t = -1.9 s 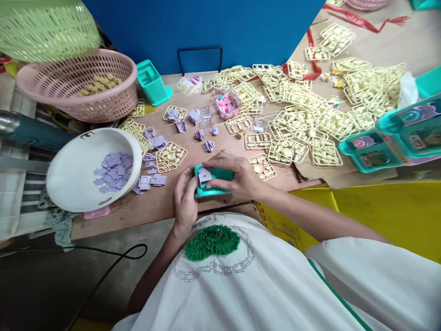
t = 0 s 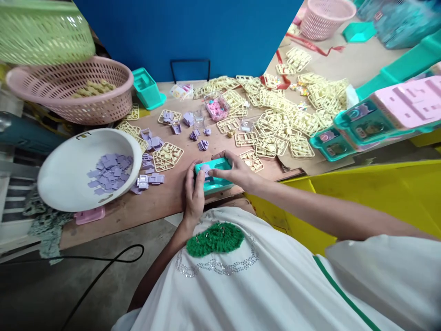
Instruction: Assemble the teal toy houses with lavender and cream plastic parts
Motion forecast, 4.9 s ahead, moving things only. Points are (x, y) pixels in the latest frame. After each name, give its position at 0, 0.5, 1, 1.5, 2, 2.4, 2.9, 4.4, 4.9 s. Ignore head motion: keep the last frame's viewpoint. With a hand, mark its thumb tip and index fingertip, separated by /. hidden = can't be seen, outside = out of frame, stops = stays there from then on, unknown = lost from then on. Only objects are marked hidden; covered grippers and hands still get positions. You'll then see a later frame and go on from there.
teal toy house: (214, 176) (219, 189) (219, 189) (213, 185) (210, 178) (209, 177) (210, 180) stops
lavender toy house panel: (205, 171) (210, 195) (211, 195) (204, 185) (201, 175) (201, 176) (212, 185) (206, 184) (205, 178)
left hand: (200, 172)/(199, 163) (210, 197)/(203, 181) (210, 195)/(204, 183) (202, 189)/(197, 171) (210, 186)/(194, 165) (211, 187)/(193, 167) (200, 187)/(197, 182) (197, 181)/(194, 171) (199, 177)/(197, 168)
right hand: (207, 174)/(214, 163) (213, 201)/(219, 161) (214, 198)/(218, 163) (211, 180)/(215, 155) (205, 184)/(199, 174) (206, 183)/(201, 153) (209, 194)/(211, 183) (209, 178)/(209, 159) (208, 178)/(212, 159)

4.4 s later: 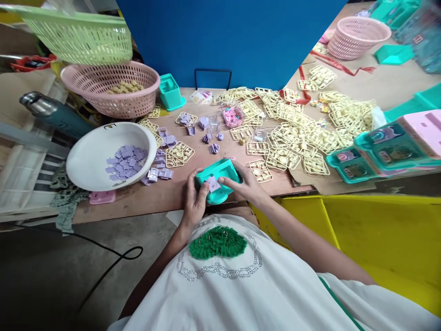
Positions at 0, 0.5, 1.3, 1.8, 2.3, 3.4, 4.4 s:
lavender toy house panel: (212, 184) (212, 178) (207, 171) (205, 168) (207, 170) (210, 188) (220, 184)
left hand: (204, 179)/(202, 170) (206, 175)/(205, 167) (212, 188)/(200, 160) (208, 185)/(199, 161) (208, 171)/(204, 164) (210, 187)/(202, 172) (208, 186)/(208, 189)
right hand: (216, 177)/(218, 161) (215, 177)/(221, 161) (223, 181)/(212, 177) (217, 183)/(204, 171) (217, 168)/(217, 151) (213, 191)/(224, 153) (219, 194)/(219, 182)

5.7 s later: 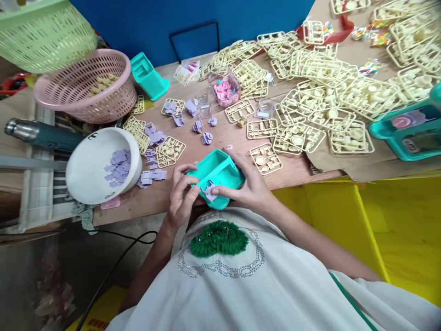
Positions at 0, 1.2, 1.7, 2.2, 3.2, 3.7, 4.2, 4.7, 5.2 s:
teal toy house: (216, 178) (192, 175) (205, 173) (203, 175) (205, 177) (206, 177) (204, 178) stops
lavender toy house panel: (210, 191) (181, 175) (196, 174) (198, 171) (204, 173) (205, 173) (203, 175) stops
small round pink piece: (229, 147) (229, 147) (227, 145) (192, 172) (199, 174) (202, 172) (197, 176) stops
left hand: (198, 190)/(200, 187) (173, 173)/(178, 166) (195, 185)/(187, 160) (206, 188)/(190, 165) (217, 191)/(192, 169) (215, 191)/(194, 171) (212, 191)/(191, 170) stops
right hand: (211, 193)/(220, 147) (241, 146)/(245, 122) (226, 145)/(226, 149) (191, 173)/(196, 174) (198, 173)/(201, 178) (198, 171)/(205, 176) (194, 176)/(200, 179) stops

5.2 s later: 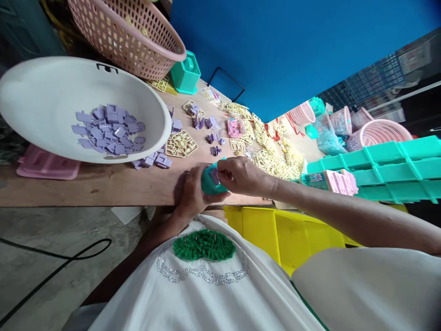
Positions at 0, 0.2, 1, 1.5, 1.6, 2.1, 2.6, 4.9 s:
left hand: (230, 190)/(213, 169) (230, 192)/(212, 169) (227, 192)/(211, 167) (222, 192)/(212, 166) (218, 177)/(207, 166) (216, 160)/(206, 157) (204, 180)/(198, 168) (195, 175)/(199, 171)
right hand: (219, 174)/(224, 180) (221, 174)/(222, 178) (221, 172)/(225, 177) (229, 177)/(220, 167) (228, 179)/(218, 171) (267, 152)/(261, 149) (251, 145)/(251, 148) unknown

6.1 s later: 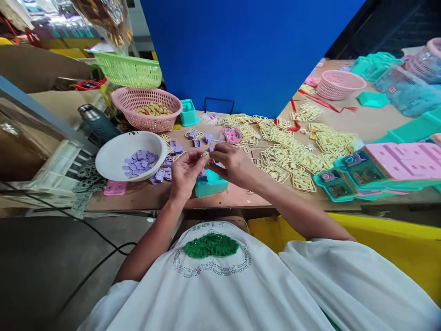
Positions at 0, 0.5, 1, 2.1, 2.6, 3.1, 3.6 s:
teal toy house: (210, 184) (210, 184) (212, 181) (218, 177) stops
small round pink piece: (201, 171) (201, 171) (204, 180) hidden hidden hidden hidden
clear plastic window pane: hidden hidden hidden (222, 163) (234, 163) (231, 171) (230, 171)
small tan toy figure: (206, 158) (217, 170) (218, 174) hidden hidden (219, 174) hidden
left hand: (207, 153)/(202, 152) (196, 164)/(194, 162) (205, 196)/(198, 171) (221, 164)/(222, 165) (220, 171)/(220, 168) (219, 186)/(223, 177) (222, 185)/(230, 172)
right hand: (204, 163)/(203, 159) (218, 174)/(217, 167) (217, 182)/(211, 170) (228, 174)/(215, 172) (232, 161)/(234, 168) (227, 169)/(233, 174) (224, 169)/(232, 175)

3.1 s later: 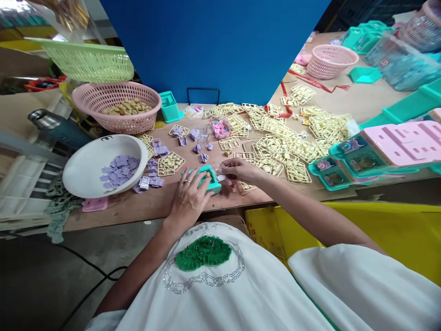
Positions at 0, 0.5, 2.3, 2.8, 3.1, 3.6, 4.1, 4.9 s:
left hand: (210, 190)/(213, 179) (212, 189)/(221, 173) unknown
right hand: (215, 172)/(223, 176) (213, 172)/(222, 176) (217, 175)/(214, 159) (206, 191)/(211, 159) (211, 184)/(215, 151) (201, 196)/(206, 200) (202, 198)/(201, 202) (232, 142)/(237, 136)

